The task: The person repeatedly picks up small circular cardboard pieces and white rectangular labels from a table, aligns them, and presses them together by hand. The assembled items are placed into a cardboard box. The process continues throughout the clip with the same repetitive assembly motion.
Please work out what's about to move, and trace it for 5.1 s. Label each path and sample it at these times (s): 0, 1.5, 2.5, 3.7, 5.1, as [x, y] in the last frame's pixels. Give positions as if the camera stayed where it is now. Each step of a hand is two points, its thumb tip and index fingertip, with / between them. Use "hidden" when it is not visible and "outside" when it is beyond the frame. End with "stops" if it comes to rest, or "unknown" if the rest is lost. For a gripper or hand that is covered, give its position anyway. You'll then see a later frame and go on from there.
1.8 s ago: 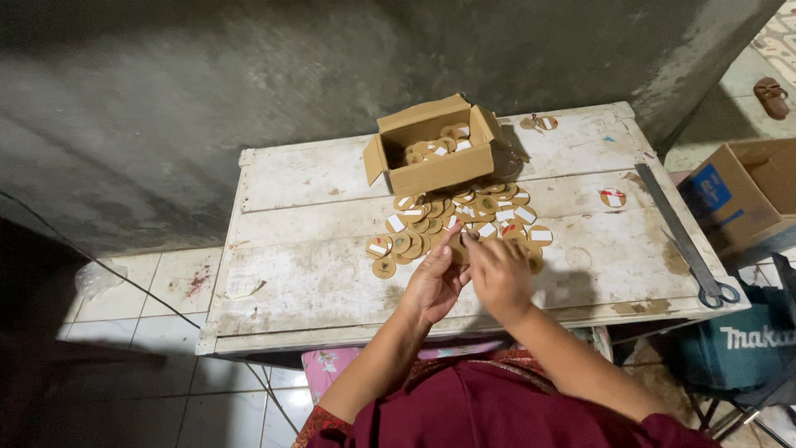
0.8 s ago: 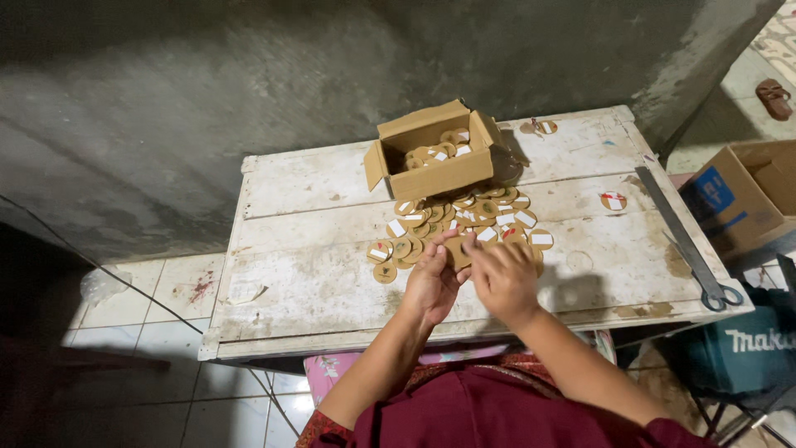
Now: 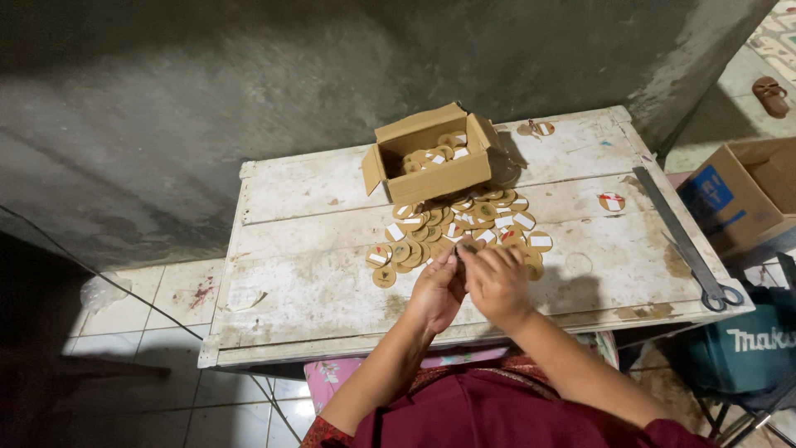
right hand: [468, 264]/[459, 251] [481, 248]/[467, 233] [469, 263]/[457, 254] [466, 269]/[453, 256] [474, 252]/[465, 239]

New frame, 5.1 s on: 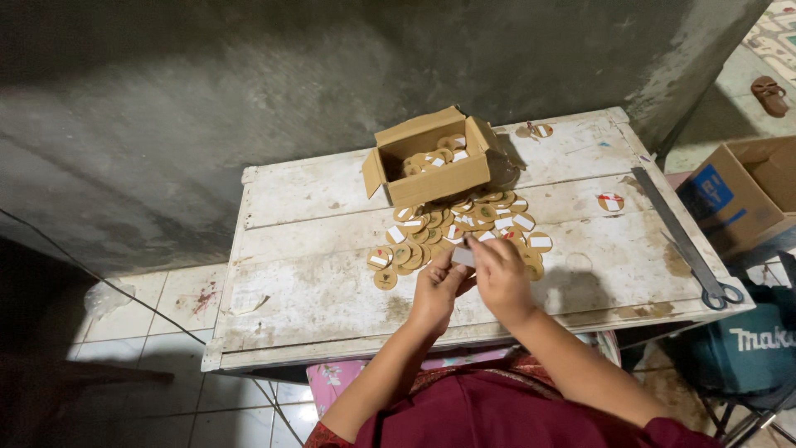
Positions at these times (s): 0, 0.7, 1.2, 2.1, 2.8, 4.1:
small gray sandpaper piece: [468, 240] [456, 257] [471, 236] [459, 258] [467, 241] [476, 247]
left hand: [466, 264]/[469, 243] [449, 251]/[460, 232] [454, 259]/[458, 234] [440, 254]/[444, 237] [443, 254]/[450, 238] [449, 257]/[456, 265]
right hand: [475, 253]/[466, 240] [463, 269]/[452, 261] [482, 249]/[472, 238] [464, 271]/[456, 260] [474, 254]/[464, 243] [477, 252]/[476, 243]

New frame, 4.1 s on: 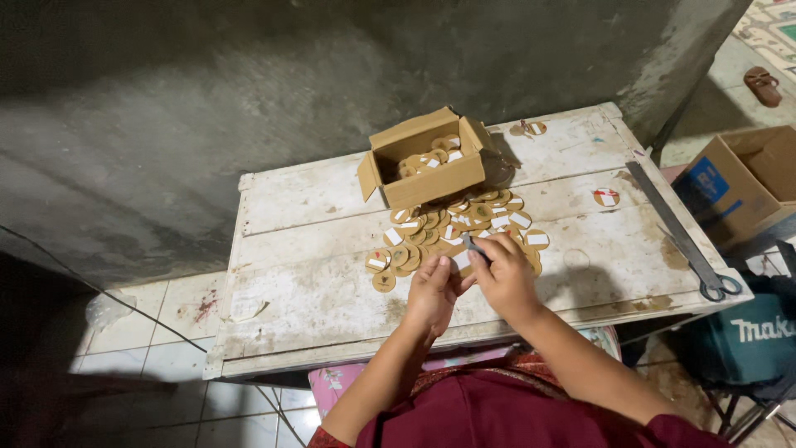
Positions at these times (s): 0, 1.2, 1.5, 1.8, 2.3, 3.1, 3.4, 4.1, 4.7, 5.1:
small gray sandpaper piece: [473, 246] [468, 251] [465, 254] [469, 250] [460, 258] [468, 255] [477, 254] [460, 259] [481, 249] [476, 249]
left hand: [446, 257]/[453, 265] [459, 264]/[465, 261] [462, 260]/[461, 258] [461, 263]/[463, 263] [467, 266]/[463, 266] [461, 267]/[458, 265] [448, 255]/[449, 256] [465, 271]/[465, 271] [459, 261]/[459, 262] [458, 268]/[460, 266]
right hand: [473, 251]/[472, 242] [470, 256]/[470, 259] [467, 257]/[470, 258] [469, 254]/[473, 260] [463, 261]/[466, 261] [467, 259]/[471, 263] [471, 256]/[471, 268] [466, 264]/[463, 260] [473, 253]/[471, 260] [472, 252]/[474, 254]

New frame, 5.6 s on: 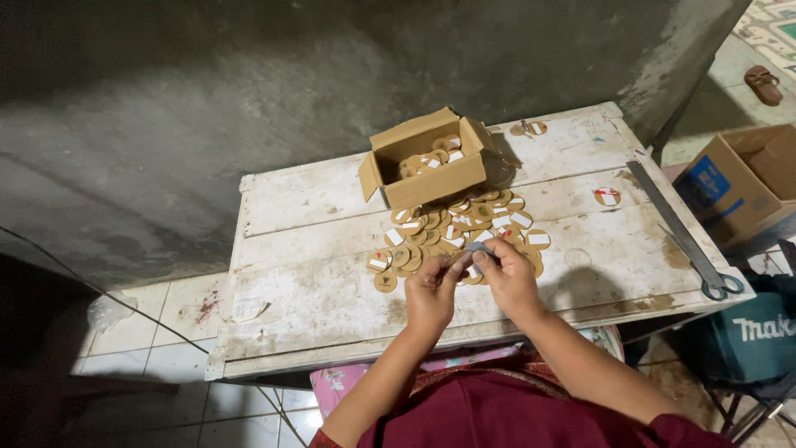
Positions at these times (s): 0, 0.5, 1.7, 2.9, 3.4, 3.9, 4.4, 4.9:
left hand: [461, 263]/[462, 264] [463, 264]/[468, 266] [465, 265]/[464, 267] [456, 258]/[457, 259] [453, 257]/[451, 259] [456, 259]/[457, 264] [447, 255]/[447, 262] [470, 273]/[473, 277]

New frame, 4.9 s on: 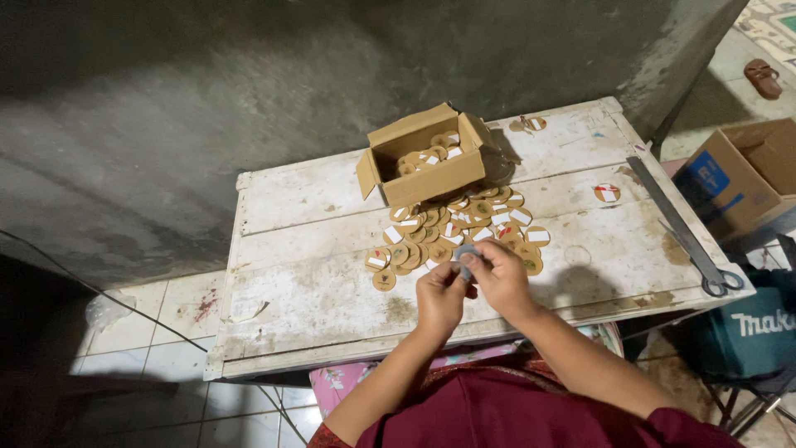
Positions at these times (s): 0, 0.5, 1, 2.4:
left hand: [469, 271]/[473, 275] [462, 263]/[462, 263] [465, 264]/[465, 263] [451, 260]/[457, 261]
right hand: [461, 254]/[465, 259] [471, 252]/[477, 258] [469, 250]/[469, 262] [470, 253]/[475, 242]

